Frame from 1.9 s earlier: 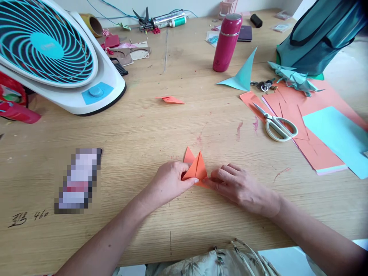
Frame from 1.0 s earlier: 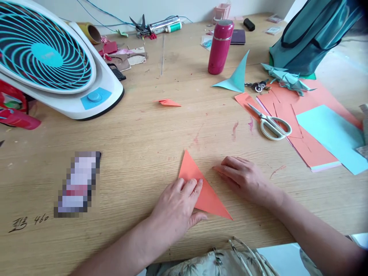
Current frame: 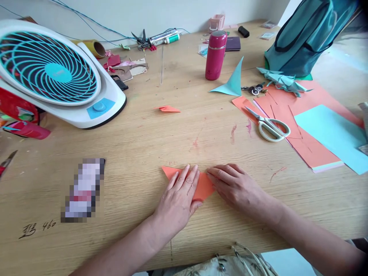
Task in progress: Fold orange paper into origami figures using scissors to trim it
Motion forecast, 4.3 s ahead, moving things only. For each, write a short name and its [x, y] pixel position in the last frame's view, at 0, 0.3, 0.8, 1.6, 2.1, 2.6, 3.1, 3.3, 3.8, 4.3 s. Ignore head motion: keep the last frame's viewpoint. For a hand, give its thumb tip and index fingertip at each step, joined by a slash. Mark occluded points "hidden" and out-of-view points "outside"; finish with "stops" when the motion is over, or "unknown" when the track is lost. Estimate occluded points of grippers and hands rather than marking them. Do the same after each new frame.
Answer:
orange origami paper: [195, 184] [195, 184] [195, 184] [196, 180] [197, 180] [198, 181] [199, 181] [198, 180] [198, 179] [201, 177]
left hand: [201, 198]/[199, 173] [204, 198]/[196, 171] [199, 199]/[192, 171] [204, 193]/[197, 166] [199, 192]/[201, 169] [204, 197]/[201, 169] [210, 203]/[200, 169] [208, 200]/[199, 169] [206, 202]/[209, 177] [203, 198]/[205, 175]
right hand: [216, 184]/[209, 179] [204, 204]/[194, 184] [206, 200]/[204, 168] [203, 197]/[199, 166] [200, 189]/[200, 162] [202, 191]/[199, 166] [203, 196]/[199, 170] [203, 196]/[199, 169] [208, 182]/[207, 157] [217, 164]/[221, 162]

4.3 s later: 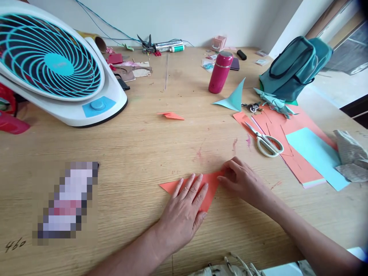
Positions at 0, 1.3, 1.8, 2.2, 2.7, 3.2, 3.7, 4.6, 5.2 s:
left hand: [207, 211]/[209, 186] [198, 199]/[202, 186] [197, 199]/[203, 187] [198, 199]/[202, 188] [192, 191]/[199, 180] [193, 192]/[199, 181] [193, 191]/[199, 180] [195, 189]/[200, 181] [200, 201]/[205, 192]
right hand: [220, 175]/[224, 174] [224, 173]/[224, 167] [221, 193]/[210, 191] [221, 185]/[210, 175] [219, 186]/[208, 176] [217, 189]/[206, 180] [219, 200]/[205, 195] [222, 201]/[210, 198] [222, 204]/[208, 199]

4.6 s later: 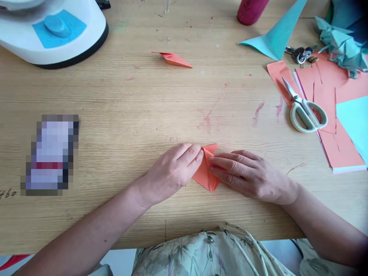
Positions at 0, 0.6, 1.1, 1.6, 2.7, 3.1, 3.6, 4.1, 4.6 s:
left hand: [195, 161]/[203, 152] [200, 174]/[207, 166] [205, 185]/[213, 180] [203, 188]/[212, 182] [203, 189]/[213, 182] stops
right hand: [226, 177]/[212, 172] [225, 179]/[210, 173] [223, 180]/[210, 172] [223, 181]/[211, 171] [222, 182]/[211, 170] [222, 176]/[208, 163] [219, 170]/[206, 155] [217, 166]/[205, 151] [221, 169]/[207, 153]

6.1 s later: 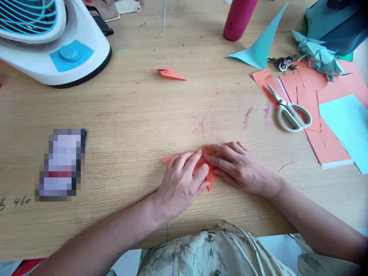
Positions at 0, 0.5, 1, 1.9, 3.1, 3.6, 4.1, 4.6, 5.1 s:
orange origami paper: [204, 166] [204, 165] [203, 164] [204, 165] [204, 166] [203, 168] [199, 167] [194, 163] [195, 163]
left hand: [208, 179]/[204, 167] [208, 180]/[205, 167] [206, 178]/[204, 167] [207, 179]/[204, 165] [207, 179]/[204, 157] [203, 178]/[205, 162] [195, 173]/[202, 163] [198, 177]/[202, 163] [194, 171]/[198, 155]
right hand: [213, 170]/[203, 158] [215, 171]/[202, 157] [219, 172]/[205, 158] [214, 168]/[202, 153] [229, 178]/[216, 166] [215, 183]/[198, 172] [213, 183]/[195, 173] [213, 185]/[196, 176] [216, 178]/[200, 168]

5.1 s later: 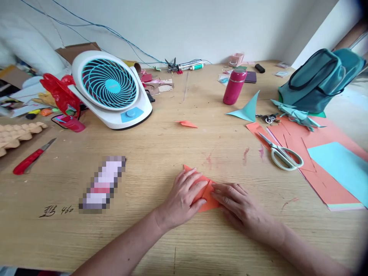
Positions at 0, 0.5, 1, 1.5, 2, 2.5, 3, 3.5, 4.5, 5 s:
left hand: [203, 198]/[207, 183] [201, 187]/[196, 171] [207, 182]/[197, 177] [197, 179]/[192, 176] [194, 172]/[191, 168] [197, 178]/[201, 169] [198, 186]/[207, 181] [198, 189]/[208, 185] [198, 192]/[207, 188] [197, 192]/[207, 187]
right hand: [223, 206]/[208, 195] [220, 205]/[206, 195] [219, 203]/[206, 193] [215, 202]/[204, 189] [212, 196]/[204, 184] [213, 194]/[204, 184] [214, 193]/[204, 181] [217, 191]/[207, 181] [211, 194]/[208, 182] [211, 195]/[207, 183]

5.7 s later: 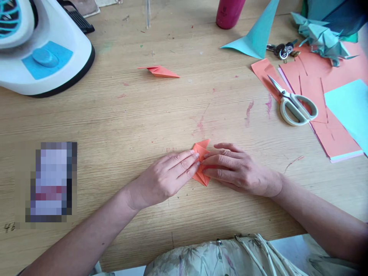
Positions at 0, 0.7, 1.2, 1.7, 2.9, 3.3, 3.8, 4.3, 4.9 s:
left hand: [188, 173]/[201, 167] [187, 173]/[200, 166] [184, 176]/[199, 164] [190, 175]/[198, 159] [187, 169]/[192, 162] [184, 170]/[192, 166] [181, 171]/[193, 165] [180, 169]/[194, 161] [173, 169]/[190, 160]
right hand: [214, 176]/[203, 174] [217, 183]/[203, 180] [217, 187]/[203, 181] [218, 186]/[203, 183] [218, 186]/[203, 183] [219, 185]/[203, 183] stops

